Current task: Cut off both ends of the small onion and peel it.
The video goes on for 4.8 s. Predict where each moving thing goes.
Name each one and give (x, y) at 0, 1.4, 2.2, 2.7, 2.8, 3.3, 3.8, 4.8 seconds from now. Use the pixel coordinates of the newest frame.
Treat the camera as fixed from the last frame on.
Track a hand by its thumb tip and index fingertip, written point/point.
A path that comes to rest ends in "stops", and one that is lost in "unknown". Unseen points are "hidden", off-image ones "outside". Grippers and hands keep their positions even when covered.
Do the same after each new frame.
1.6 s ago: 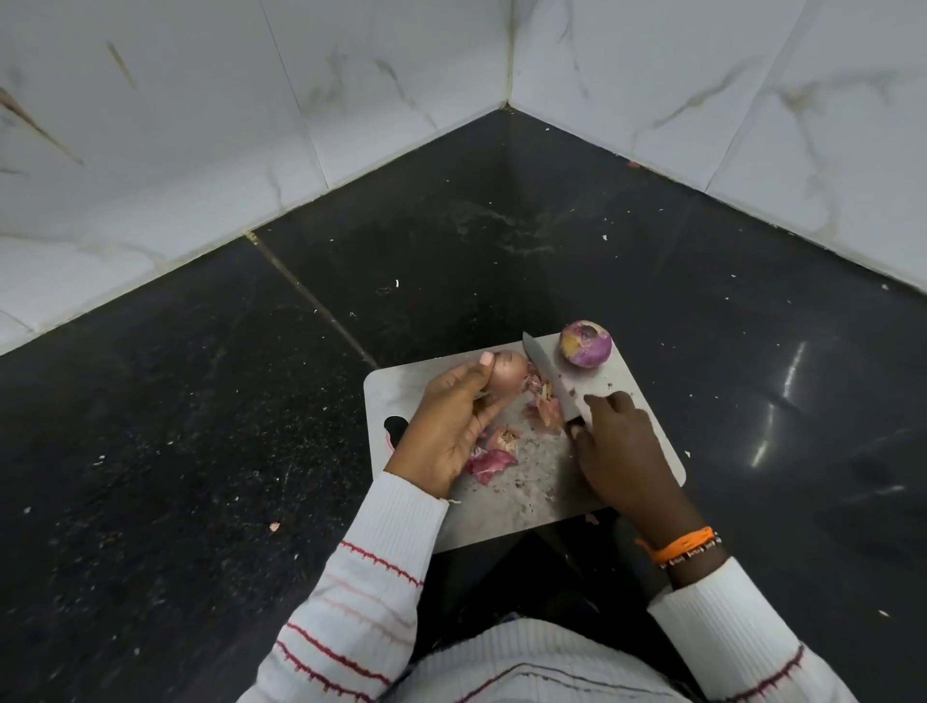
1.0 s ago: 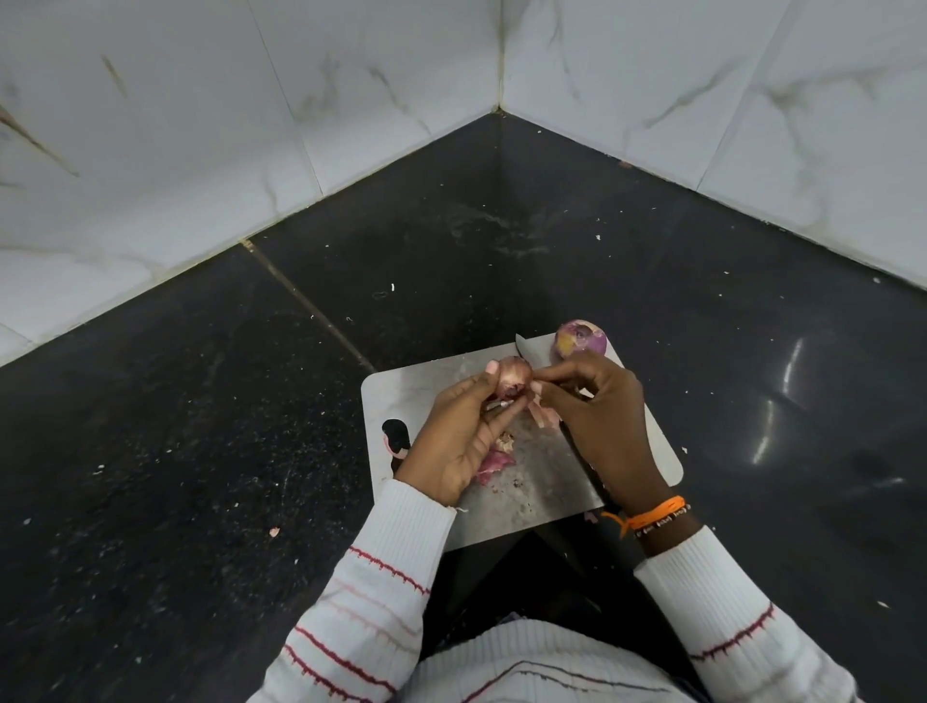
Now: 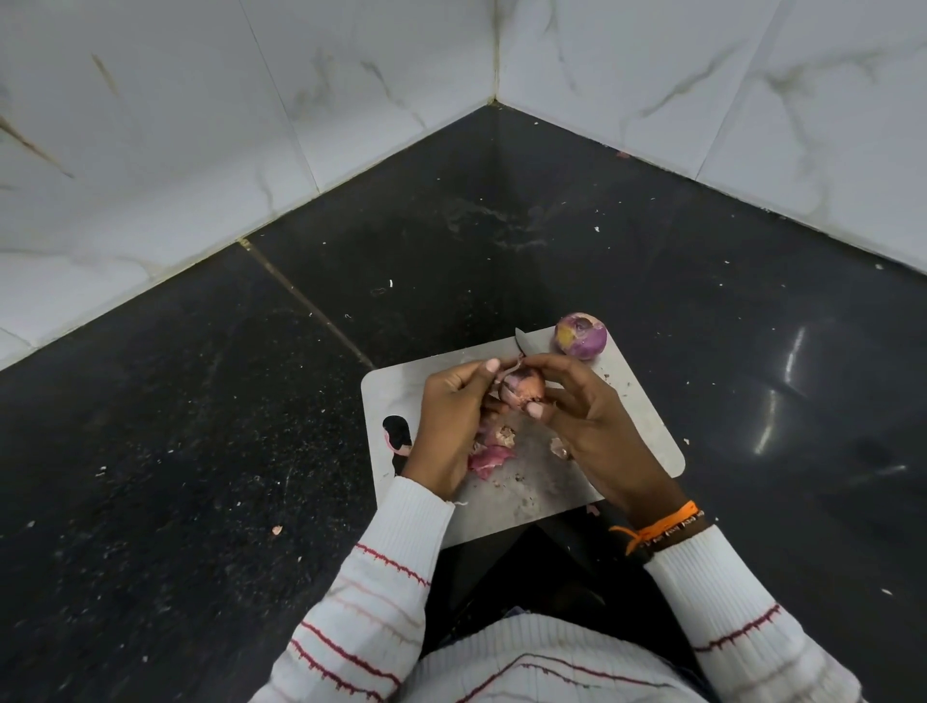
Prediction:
small red onion: (521, 386) (538, 379) (531, 383) (538, 382) (539, 383) (528, 386) (534, 395) (546, 387)
left hand: (494, 361)/(520, 360) (506, 361)/(519, 346) (509, 365)/(525, 362) (537, 386)/(534, 355) (535, 386)/(535, 356) (507, 367)/(514, 363) (526, 377)/(530, 365) (549, 400)/(544, 364)
right hand: (525, 405)/(521, 362) (554, 377)/(526, 361) (549, 384)/(533, 367) (555, 376)/(536, 361) (554, 379)/(536, 359) (536, 403)/(529, 365) (532, 413)/(530, 369) (566, 381)/(538, 382)

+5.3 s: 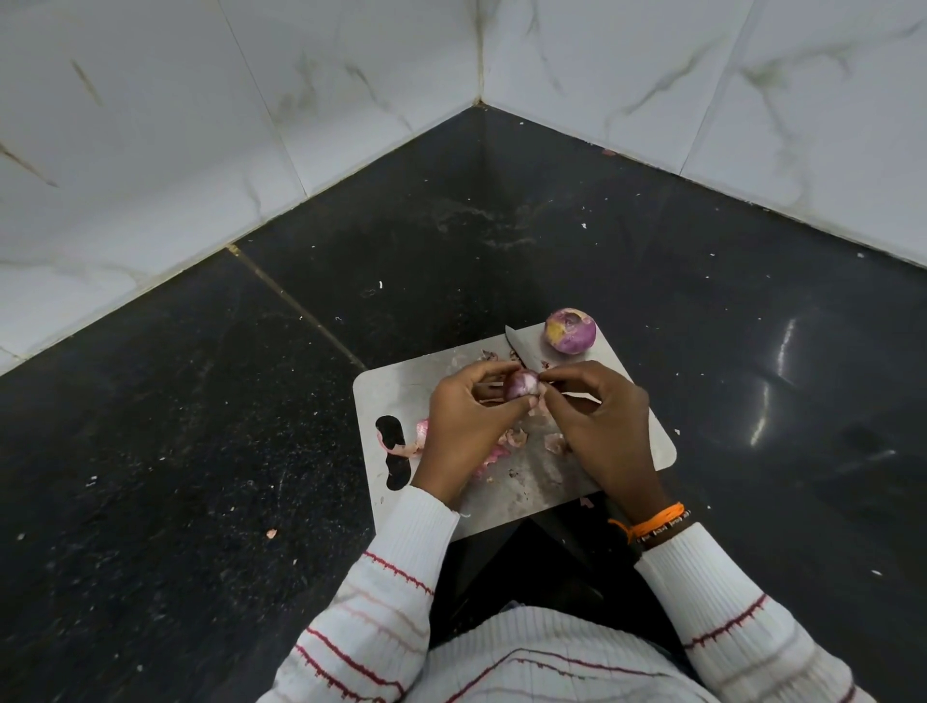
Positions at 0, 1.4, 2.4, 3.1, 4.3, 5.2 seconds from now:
left hand: (536, 391)/(524, 357) (537, 402)/(530, 364) (535, 412)/(533, 371) (539, 402)/(528, 374) (535, 422)/(531, 360) (534, 405)/(529, 365)

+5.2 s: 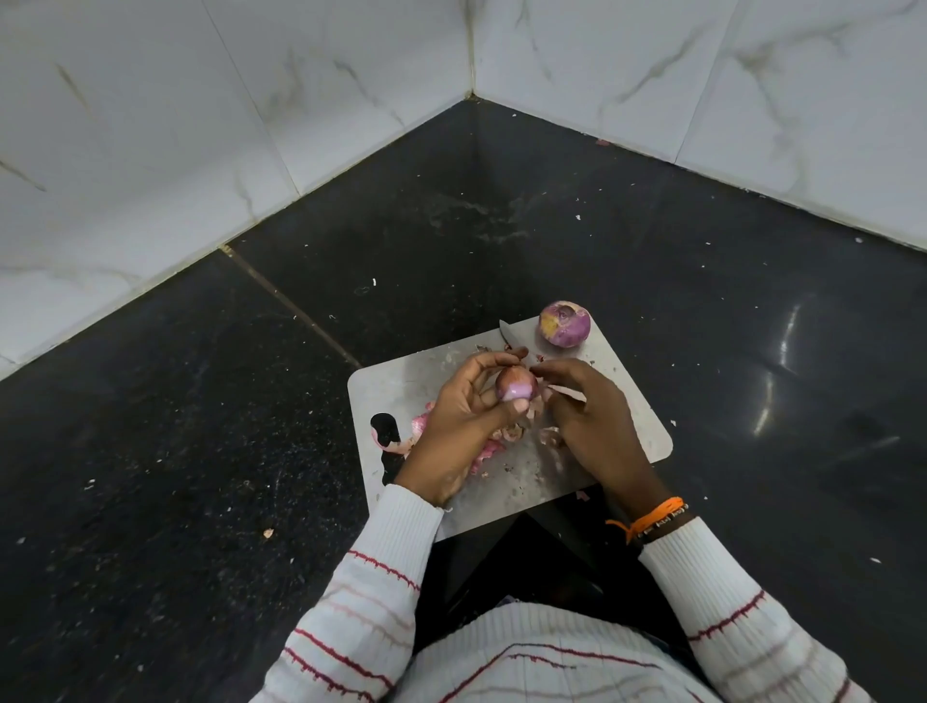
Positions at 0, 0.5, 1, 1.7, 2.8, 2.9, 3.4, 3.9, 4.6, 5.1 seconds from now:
small red onion: (516, 384) (524, 385) (520, 392) (527, 384) (536, 383) (536, 384) (531, 387) (549, 381) (536, 390) (532, 399)
left hand: (527, 400)/(521, 359) (493, 373)/(504, 362) (504, 373)/(506, 377) (512, 379)/(511, 370) (531, 375)/(523, 359) (524, 377)/(520, 360) (508, 368)/(515, 362) (487, 372)/(493, 360) (532, 388)/(529, 366) (523, 374)/(520, 357)
right hand: (544, 390)/(528, 366) (519, 405)/(520, 358) (510, 412)/(514, 361) (514, 402)/(524, 354) (539, 388)/(519, 358) (542, 395)/(520, 360) (538, 390)/(522, 362) (565, 377)/(537, 365) (550, 386)/(521, 358) (547, 396)/(516, 362)

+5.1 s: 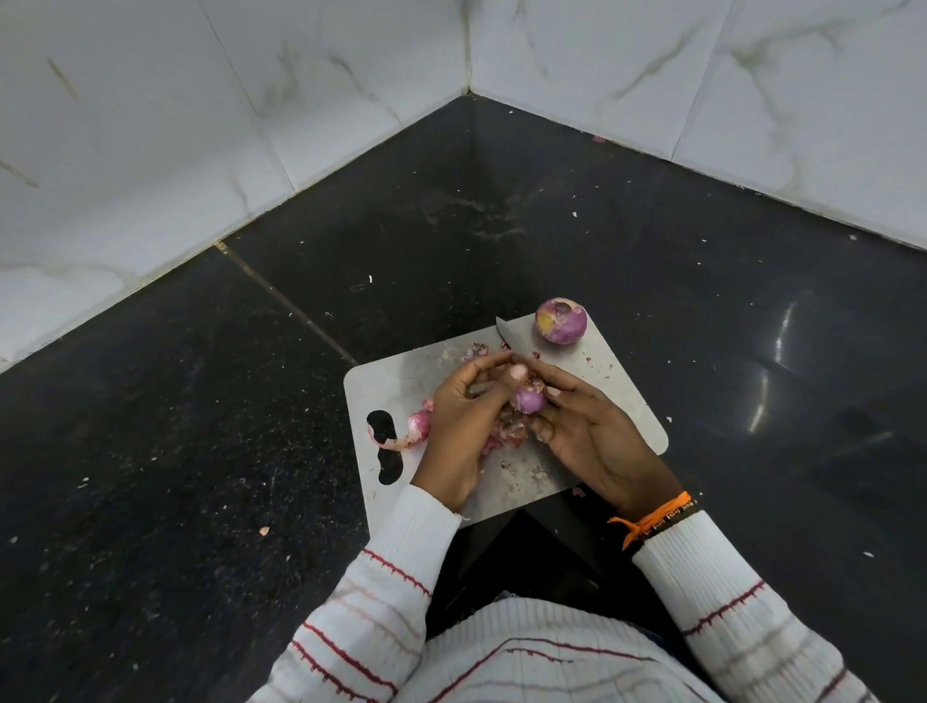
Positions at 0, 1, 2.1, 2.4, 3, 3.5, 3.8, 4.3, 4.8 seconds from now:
left hand: (520, 371)/(517, 353) (516, 383)/(515, 364) (520, 378)/(511, 373) (518, 383)/(509, 375) (505, 380)/(512, 377) (494, 370)/(502, 367) (493, 371)/(509, 368) (506, 380)/(509, 378) (510, 381)/(517, 370)
right hand: (544, 392)/(513, 358) (534, 394)/(519, 361) (531, 392)/(519, 363) (528, 395)/(518, 363) (520, 394)/(516, 360) (527, 396)/(521, 353) (532, 398)/(519, 360) (521, 396)/(511, 366) (524, 394)/(509, 361)

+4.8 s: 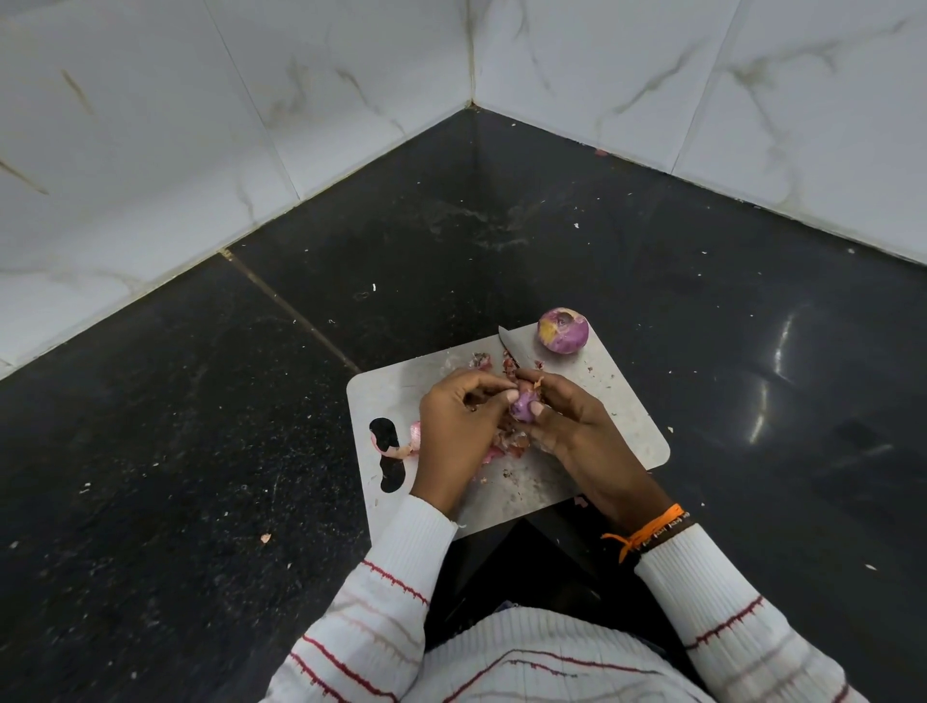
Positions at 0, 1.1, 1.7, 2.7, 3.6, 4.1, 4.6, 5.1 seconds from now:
small red onion: (524, 403) (536, 393) (515, 390) (523, 398) (527, 387) (516, 383) (518, 395) (523, 397)
left hand: (513, 390)/(520, 380) (519, 386)/(525, 367) (522, 406)/(521, 364) (523, 415)/(533, 375) (529, 401)/(526, 365) (522, 399)/(517, 374) (534, 415)/(523, 373) (533, 418)/(529, 375)
right hand: (527, 403)/(512, 371) (549, 376)/(543, 371) (525, 402)/(526, 375) (550, 382)/(545, 381) (536, 391)/(535, 363) (543, 387)/(534, 370) (532, 395)/(532, 377) (543, 391)/(540, 386)

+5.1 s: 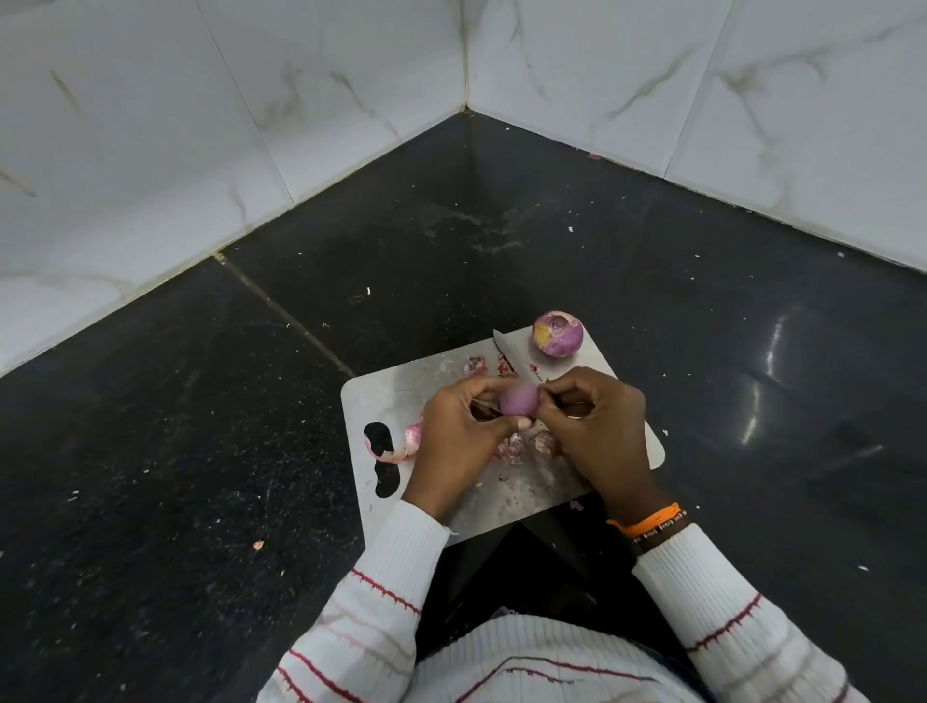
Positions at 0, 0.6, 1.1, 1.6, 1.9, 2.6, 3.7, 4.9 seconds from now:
right hand: (539, 394)/(536, 389) (543, 389)/(538, 389) (533, 391)/(527, 381) (562, 377)/(554, 374) (520, 402)/(516, 377) (530, 410)/(528, 401) (521, 408)/(521, 379) (525, 402)/(524, 391)

